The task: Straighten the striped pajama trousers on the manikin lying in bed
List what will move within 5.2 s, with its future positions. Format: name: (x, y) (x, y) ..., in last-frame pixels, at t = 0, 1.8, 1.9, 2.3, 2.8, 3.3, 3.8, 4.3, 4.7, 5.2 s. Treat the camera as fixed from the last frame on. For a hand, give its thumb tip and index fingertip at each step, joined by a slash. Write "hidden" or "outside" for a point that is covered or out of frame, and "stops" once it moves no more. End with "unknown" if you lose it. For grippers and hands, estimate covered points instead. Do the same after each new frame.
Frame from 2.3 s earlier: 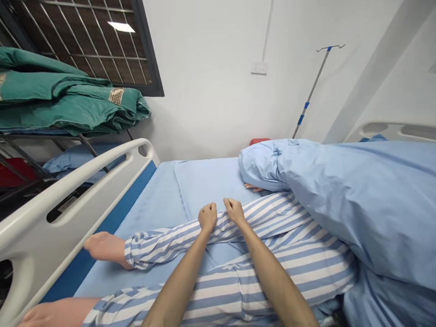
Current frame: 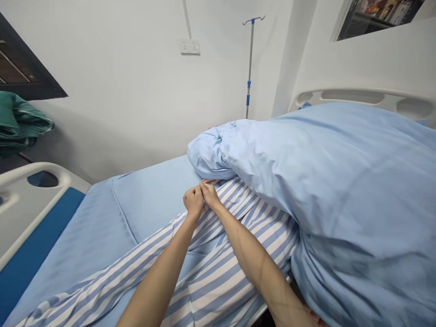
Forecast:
blue and white striped pajama trousers: (208, 250) (210, 249) (212, 248) (215, 245) (209, 256) (215, 253) (196, 268) (184, 286) (184, 280) (190, 274)
right hand: (200, 182)/(202, 192) (212, 178)/(210, 186) (216, 175)/(216, 185) (216, 174)/(216, 182) (222, 175)/(221, 182) (222, 179)/(224, 184) (206, 201)/(209, 206) (75, 279)/(82, 294) (79, 269)/(86, 284) (123, 240)/(130, 252)

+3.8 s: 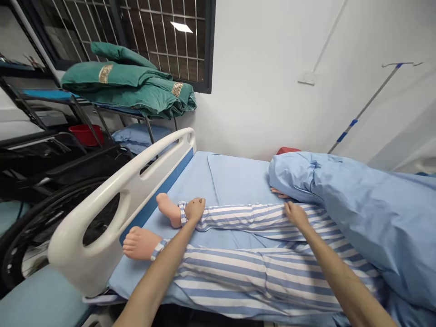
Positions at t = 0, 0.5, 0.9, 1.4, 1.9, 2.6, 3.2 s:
left hand: (202, 201)/(204, 207) (200, 197)/(202, 204) (206, 197)/(209, 204) (210, 198)/(210, 206) (229, 197)/(231, 205) (248, 190)/(247, 198) (252, 195)/(254, 205)
right hand: (285, 204)/(284, 210) (204, 199)/(203, 209) (208, 195)/(207, 205) (228, 194)/(230, 204) (234, 192)/(232, 201) (255, 192)/(254, 202) (260, 191)/(260, 200)

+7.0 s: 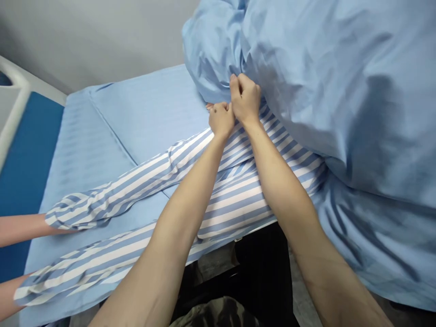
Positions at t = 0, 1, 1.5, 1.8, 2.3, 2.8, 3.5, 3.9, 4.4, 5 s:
blue and white striped pajama trousers: (194, 186) (210, 187) (167, 219) (161, 218) (174, 212) (175, 213) (163, 232) (167, 217) (167, 215) (168, 211)
right hand: (237, 70)/(233, 94) (236, 106)/(234, 114) (131, 227)/(143, 238) (41, 275)/(80, 272) (90, 229)/(91, 242) (108, 233)/(115, 244) (90, 238)/(105, 257) (130, 222)/(137, 238) (131, 221)/(139, 240) (142, 214)/(144, 229)

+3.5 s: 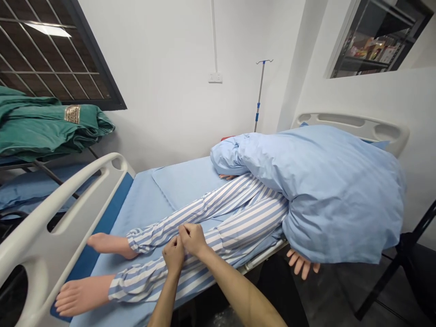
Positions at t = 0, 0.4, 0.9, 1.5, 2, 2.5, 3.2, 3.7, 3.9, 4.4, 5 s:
blue and white striped pajama trousers: (211, 227) (209, 225) (211, 223) (209, 224) (211, 224) (214, 225) (214, 221) (216, 220) stops
right hand: (181, 227)/(185, 239) (191, 228)/(192, 240) (196, 223)/(198, 235) (196, 225)/(195, 237) (198, 218)/(200, 231) (216, 213)/(219, 226) (231, 203)/(234, 215) (234, 206)/(236, 217) (233, 206)/(235, 216) (240, 207)/(241, 216) (242, 202)/(243, 211)

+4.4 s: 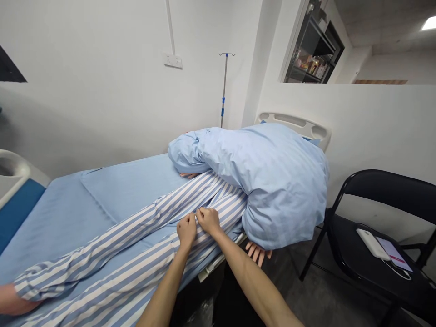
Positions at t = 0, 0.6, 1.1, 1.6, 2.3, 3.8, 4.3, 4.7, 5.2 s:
blue and white striped pajama trousers: (169, 232) (170, 231) (172, 228) (173, 225) (176, 223) (171, 234) (170, 236) (163, 236) (166, 236)
left hand: (191, 214)/(193, 225) (200, 208)/(202, 217) (209, 201)/(209, 210) (212, 201)/(214, 210) (218, 198)/(220, 207) (60, 299)/(66, 306) (49, 294)/(63, 300) (75, 292)/(83, 290) (73, 280)/(81, 290)
right hand: (198, 211)/(199, 221) (200, 206)/(201, 215) (213, 196)/(211, 208) (212, 195)/(213, 205) (224, 190)/(224, 202) (123, 245)/(125, 258) (57, 289)/(54, 310) (60, 288)/(68, 297) (83, 270)/(78, 290)

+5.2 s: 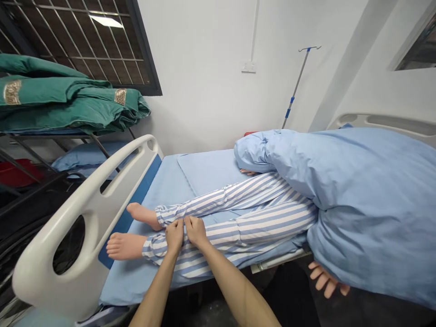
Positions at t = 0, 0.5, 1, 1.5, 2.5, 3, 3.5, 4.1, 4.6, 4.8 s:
right hand: (187, 217)/(183, 228) (186, 218)/(187, 224) (197, 216)/(194, 227) (193, 224)/(195, 233) (205, 220)/(205, 226) (217, 209)/(218, 221) (219, 213)/(219, 220) (228, 206)/(227, 217) (237, 208)/(236, 218) (239, 205)/(241, 215)

